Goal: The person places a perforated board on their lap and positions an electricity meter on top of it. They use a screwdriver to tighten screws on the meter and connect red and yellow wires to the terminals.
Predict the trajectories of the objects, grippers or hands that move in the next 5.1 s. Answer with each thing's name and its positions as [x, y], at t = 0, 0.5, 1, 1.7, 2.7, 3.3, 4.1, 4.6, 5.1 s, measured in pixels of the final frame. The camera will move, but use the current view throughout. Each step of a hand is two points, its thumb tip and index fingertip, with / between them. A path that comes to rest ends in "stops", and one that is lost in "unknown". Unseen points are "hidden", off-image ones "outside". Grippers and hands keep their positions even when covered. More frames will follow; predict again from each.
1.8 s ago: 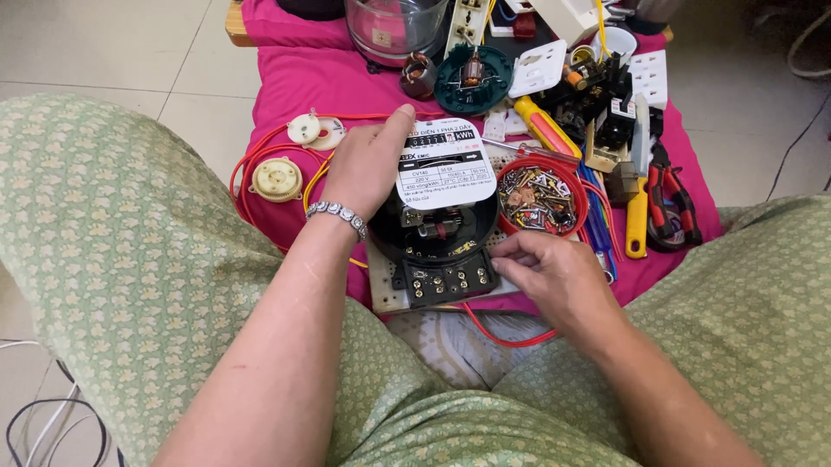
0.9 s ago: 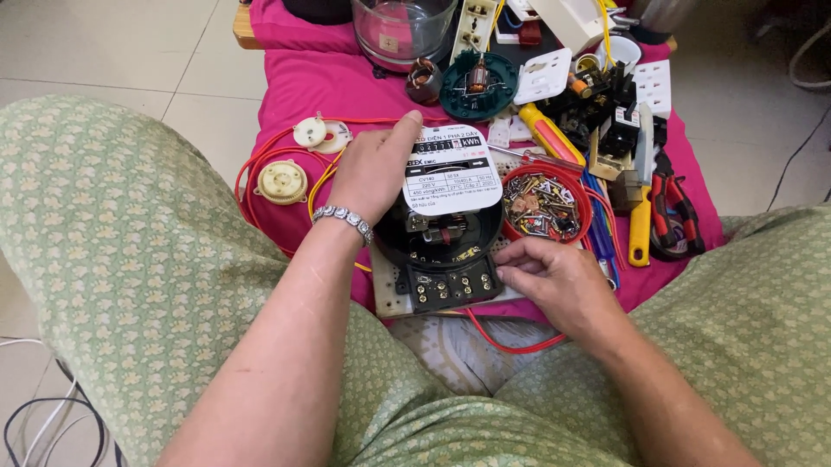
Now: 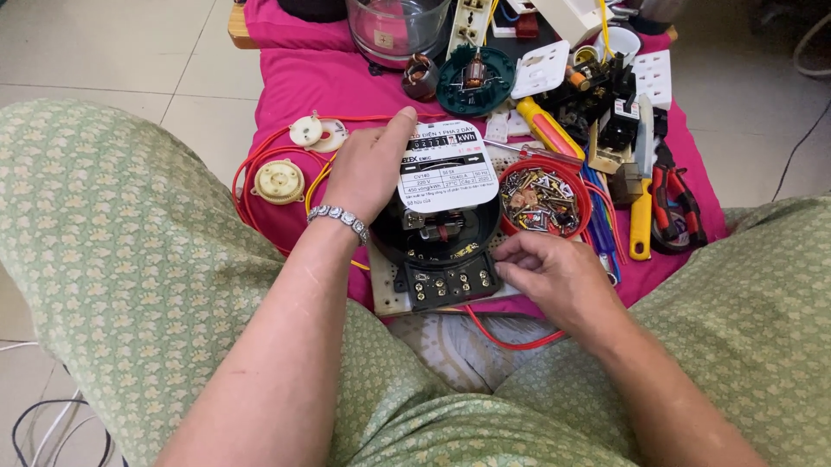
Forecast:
left hand: [415, 114]/[408, 174] [407, 115]/[401, 173] [407, 115]/[400, 170] [406, 116]/[397, 174] [510, 252]/[526, 236] [362, 266]/[366, 253] [393, 295]/[402, 285] [396, 299]/[398, 286] [397, 301]/[397, 287]
right hand: [502, 279]/[497, 264] [578, 223]/[563, 228] [569, 230]/[574, 237] [569, 215]/[561, 224] [535, 236]/[528, 248] [507, 252]/[499, 250] [508, 255]/[501, 258] [511, 277]/[500, 261] [504, 282]/[495, 269]

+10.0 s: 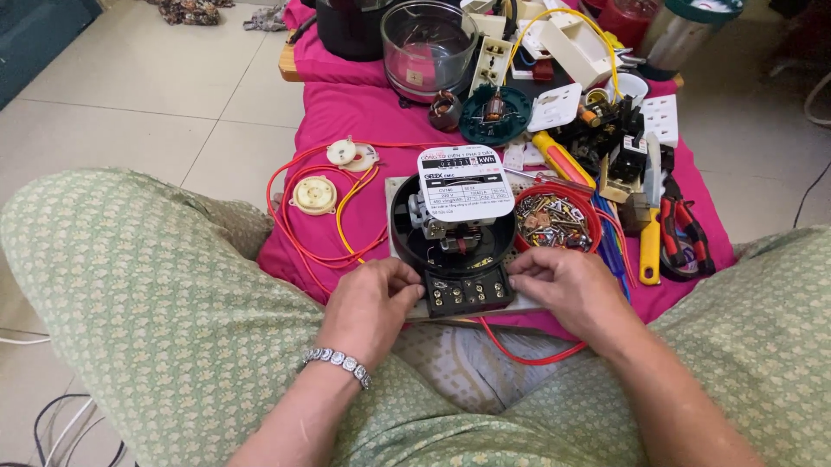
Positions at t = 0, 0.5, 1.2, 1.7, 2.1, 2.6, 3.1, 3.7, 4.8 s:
red-handled screwdriver: [547, 179] [547, 179] [547, 179] [547, 179] [547, 179] [547, 179] [550, 168] [607, 241] [479, 208]
left hand: [416, 297]/[416, 290] [412, 298]/[416, 291] [416, 308]/[417, 291] [408, 312]/[408, 291] [417, 301]/[419, 289] [409, 297]/[412, 294] [410, 309]/[412, 296] stops
right hand: [517, 292]/[512, 281] [512, 292]/[511, 283] [517, 289]/[511, 277] [516, 285]/[513, 278] [516, 296]/[509, 277] [592, 183]/[611, 201] [594, 169]/[597, 178] [646, 175]/[647, 177] [512, 127]/[509, 140]

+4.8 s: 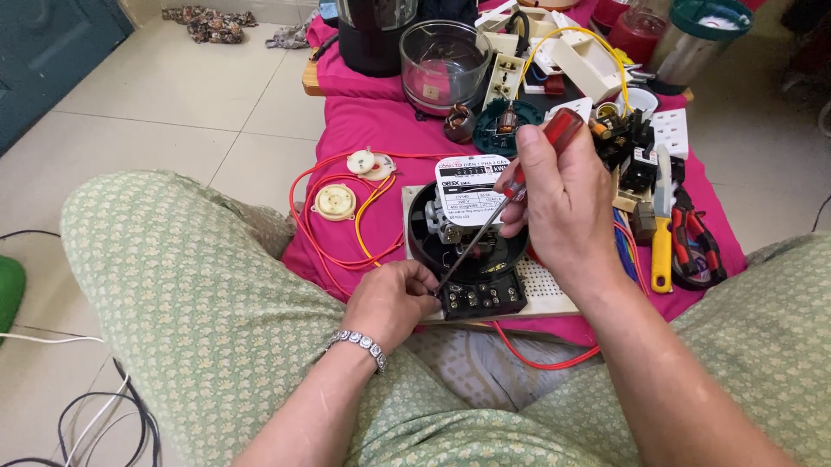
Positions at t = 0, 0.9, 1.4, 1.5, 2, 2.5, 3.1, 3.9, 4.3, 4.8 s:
red-handled screwdriver: [506, 201] [497, 201] [451, 203] [451, 203] [467, 200] [471, 199] [478, 196] [475, 196] [661, 159] [666, 171]
left hand: [430, 311]/[432, 297] [431, 311]/[433, 296] [431, 300]/[432, 296] [430, 301]/[432, 296] [427, 298]/[432, 291] [426, 298]/[433, 291] [427, 300]/[432, 290] [425, 298]/[432, 288] [469, 285]/[470, 272] [541, 297]/[528, 257]
right hand: [531, 132]/[527, 145] [510, 137]/[510, 145] [450, 225]/[445, 213] [448, 226]/[439, 212] [450, 225]/[456, 220] [465, 200]/[455, 169] [461, 206]/[476, 167] [463, 201]/[484, 173] [661, 141]/[684, 117] [655, 160]/[676, 143]

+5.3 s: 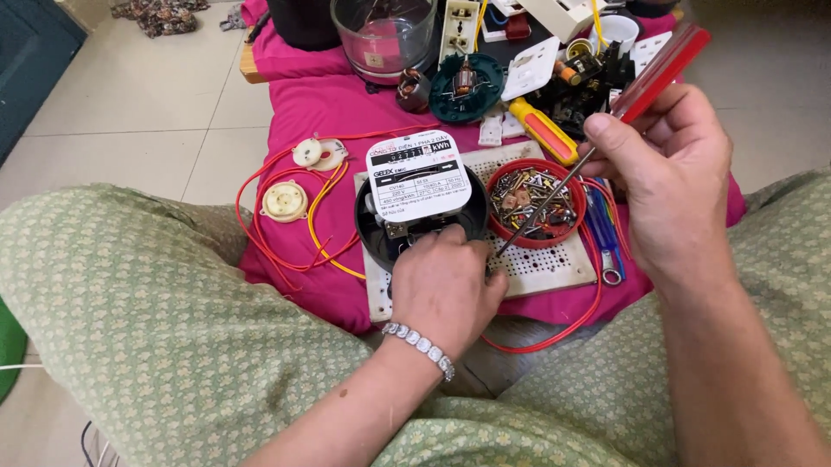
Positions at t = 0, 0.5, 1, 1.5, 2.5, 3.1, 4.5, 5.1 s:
red-handled screwdriver: [597, 143] [598, 143] [571, 153] [566, 162] [536, 163] [528, 168] [540, 172] [540, 164]
left hand: [498, 271]/[477, 264] [494, 278]/[477, 268] [492, 280]/[476, 269] [491, 279]/[475, 270] [477, 256]/[473, 263] [483, 248]/[482, 259] [479, 256]/[480, 265] [480, 255]/[482, 265]
right hand: [603, 127]/[625, 100] [602, 129]/[626, 99] [562, 157]/[591, 110] [564, 177]/[570, 123] [514, 182]/[536, 112] [513, 187]/[527, 134] [519, 193]/[542, 151] [524, 188]/[532, 136]

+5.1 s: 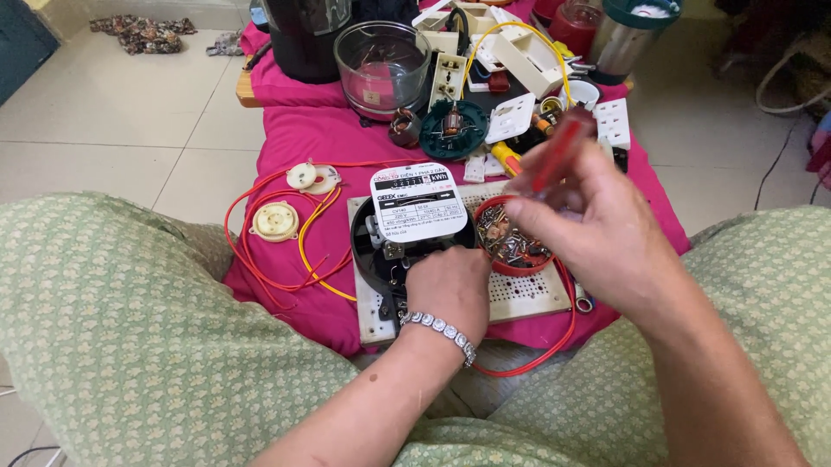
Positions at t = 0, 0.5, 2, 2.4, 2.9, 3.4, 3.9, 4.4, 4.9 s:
left hand: [468, 276]/[470, 285] [466, 276]/[468, 285] [469, 273]/[469, 283] [469, 275]/[469, 283] [470, 274]/[470, 283] [467, 277]/[469, 283] [471, 273]/[470, 284] [465, 286]/[467, 287] [453, 318]/[458, 287]
right hand: [517, 212]/[525, 167] [519, 224]/[510, 170] [494, 234]/[511, 229] [508, 236]/[498, 226] [497, 237]/[510, 232] [498, 242]/[502, 235] [494, 255]/[496, 244] [497, 253]/[495, 243] [506, 238]/[507, 231]

